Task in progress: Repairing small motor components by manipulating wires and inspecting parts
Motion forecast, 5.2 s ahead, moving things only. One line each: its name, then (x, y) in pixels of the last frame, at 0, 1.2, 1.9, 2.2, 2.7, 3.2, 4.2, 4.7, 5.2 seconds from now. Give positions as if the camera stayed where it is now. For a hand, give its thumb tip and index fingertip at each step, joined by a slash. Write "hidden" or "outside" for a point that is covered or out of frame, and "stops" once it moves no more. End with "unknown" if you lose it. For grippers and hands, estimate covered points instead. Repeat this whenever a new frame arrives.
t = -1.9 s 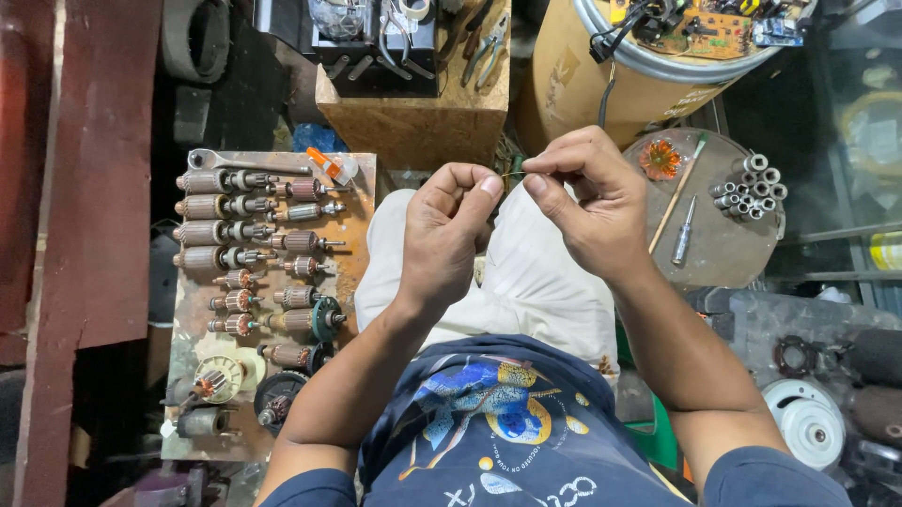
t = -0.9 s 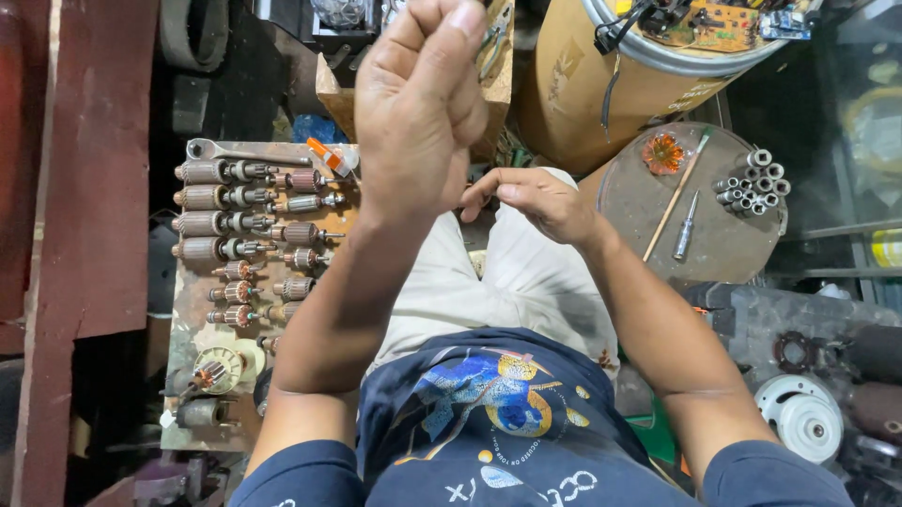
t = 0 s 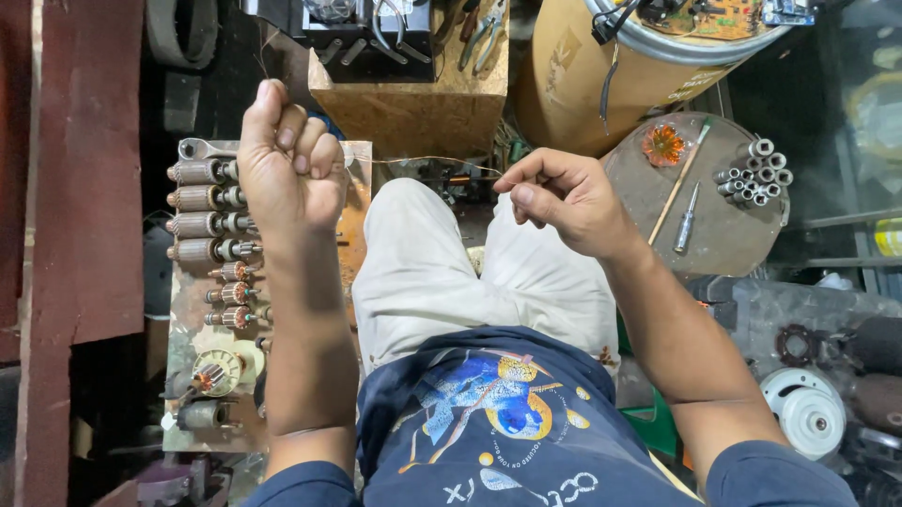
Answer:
thin copper wire: (409, 159) (509, 185) (505, 184) (507, 179) (511, 170) (531, 166) (518, 173) (524, 176) (521, 198)
left hand: (261, 93)/(272, 92) (497, 205)/(506, 199) (489, 191)/(494, 189) (490, 190)/(493, 183) (500, 181)/(502, 173) (508, 174)/(512, 170) (501, 177)/(509, 179) (512, 196)/(518, 200) (512, 194)/(519, 200)
right hand: (519, 194)/(506, 190) (523, 202)/(522, 189) (522, 189)/(520, 174) (523, 190)/(523, 169) (517, 179)/(520, 169) (527, 172)/(532, 140) (522, 183)/(526, 185) (534, 167)/(535, 166) (525, 205)/(525, 206)

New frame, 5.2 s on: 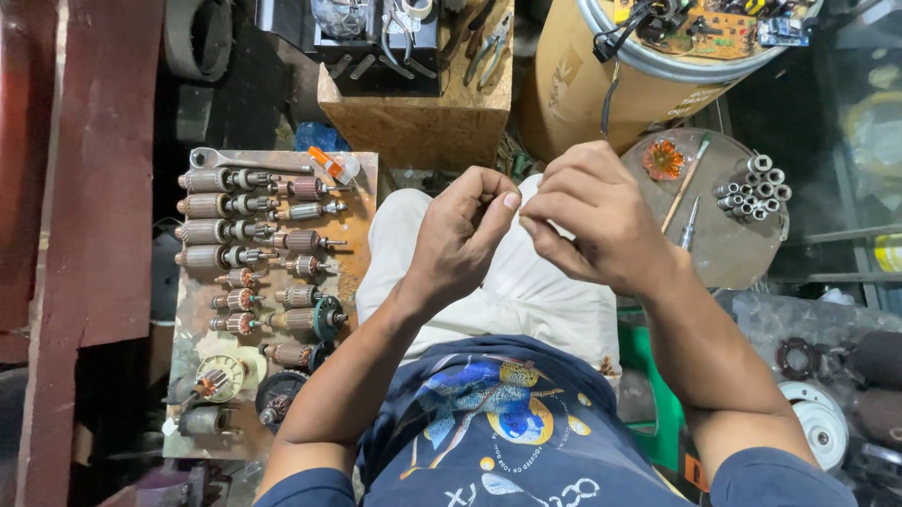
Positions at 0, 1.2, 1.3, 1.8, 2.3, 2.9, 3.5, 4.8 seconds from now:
right hand: (525, 212)/(525, 213) (530, 189)/(522, 196) (516, 210)/(517, 214) (517, 211)/(521, 212) (546, 188)/(542, 190) (539, 187)/(534, 186) (556, 186)/(553, 188) (521, 226)/(523, 225)

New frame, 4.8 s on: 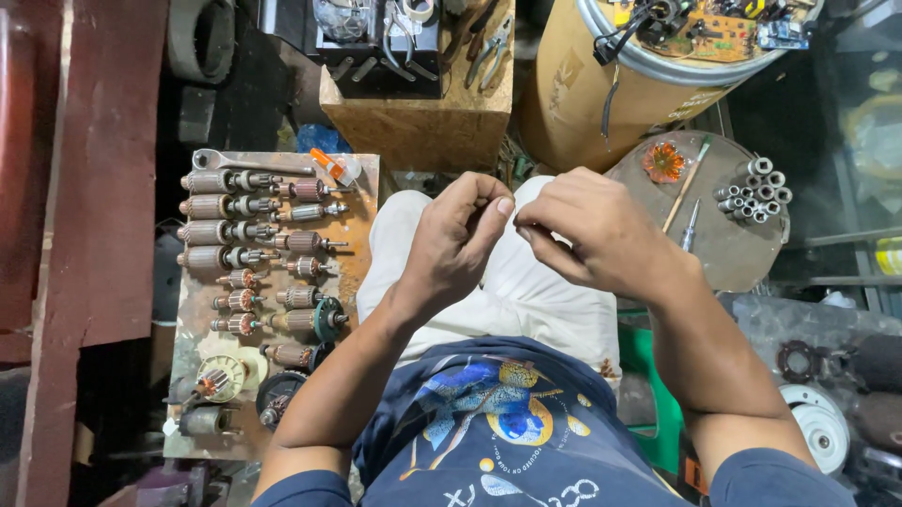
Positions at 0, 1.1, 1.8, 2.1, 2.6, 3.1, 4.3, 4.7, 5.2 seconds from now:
thin copper wire: (514, 214) (516, 190) (513, 211) (513, 214) (538, 181) (518, 192) (518, 208) (543, 189) (523, 193)
right hand: (523, 223)/(524, 222) (532, 206)/(534, 179) (525, 220)/(519, 222) (525, 226)/(524, 229) (574, 169)/(568, 174) (538, 192)/(534, 189) (530, 210)/(528, 217) (584, 185)/(578, 188) (545, 189)/(537, 186)

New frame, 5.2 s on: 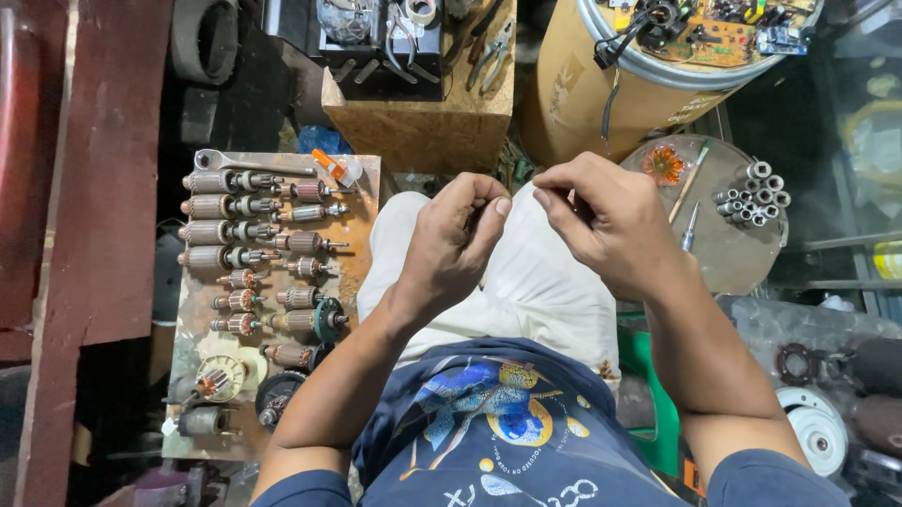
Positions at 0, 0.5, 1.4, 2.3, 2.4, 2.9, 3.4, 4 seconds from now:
right hand: (545, 189)/(537, 186) (535, 191)/(529, 189) (556, 216)/(543, 217) (540, 188)/(533, 186) (530, 208)/(525, 211) (541, 192)/(534, 191) (570, 185)/(562, 190) (536, 196)/(527, 194)

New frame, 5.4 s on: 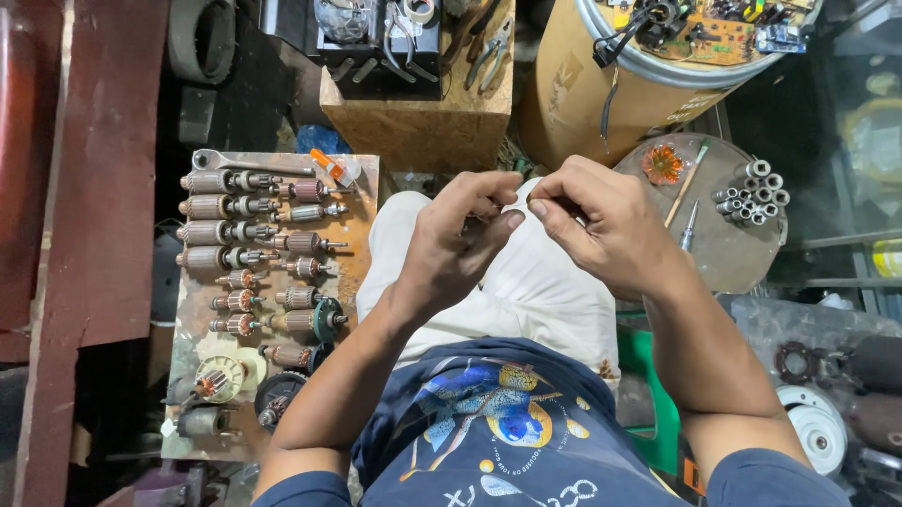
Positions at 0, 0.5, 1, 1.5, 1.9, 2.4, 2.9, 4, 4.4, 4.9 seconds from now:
thin copper wire: (526, 203) (522, 207) (616, 282) (604, 212) (620, 128) (639, 118) (651, 118) (492, 193) (466, 211) hidden
left hand: (519, 215)/(519, 180) (509, 210)/(523, 208) (497, 206)/(502, 203) (493, 220)/(495, 219) (484, 224)/(488, 224) (479, 228)/(482, 228) (485, 231)/(486, 232) (396, 204)/(396, 146) (409, 168)/(415, 123) (472, 69)/(424, 15)
right hand: (539, 199)/(541, 206) (538, 209)/(542, 215) (568, 211)/(571, 178) (606, 135)/(589, 133) (606, 135)/(583, 133) (626, 136)/(603, 137) (646, 125)/(623, 130) (493, 138)/(466, 136) (462, 154)/(441, 152) (487, 170)/(476, 153)

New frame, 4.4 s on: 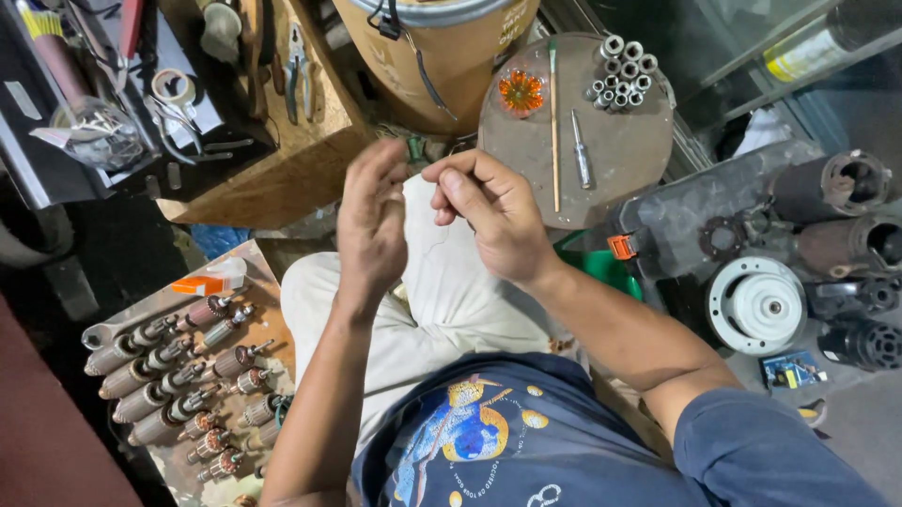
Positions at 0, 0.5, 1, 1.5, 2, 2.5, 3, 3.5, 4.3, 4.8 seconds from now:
thin copper wire: (458, 232) hidden hidden hidden hidden hidden hidden hidden (538, 183) hidden
black stator with cable: (654, 33) (654, 33) (449, 46) (429, 66) (403, 88) (378, 105) (389, 159) (435, 192) (457, 166) (447, 203)
left hand: (398, 188)/(401, 143) (459, 75)/(405, 22) (491, 83)/(426, 28) (480, 98)/(425, 54) (431, 93)/(421, 83) (399, 127)/(384, 98) (343, 125)/(444, 145) (396, 139)/(460, 189) (370, 213)/(386, 175) (432, 222)/(436, 203)
right hand: (450, 175)/(429, 172) (478, 185)/(466, 167) (488, 211)/(476, 195) (513, 205)/(500, 195) (509, 217)/(498, 207) (506, 319)/(489, 319) (553, 231)/(533, 225) (507, 190)/(490, 191) (509, 174)/(499, 177) (474, 225)/(461, 222)

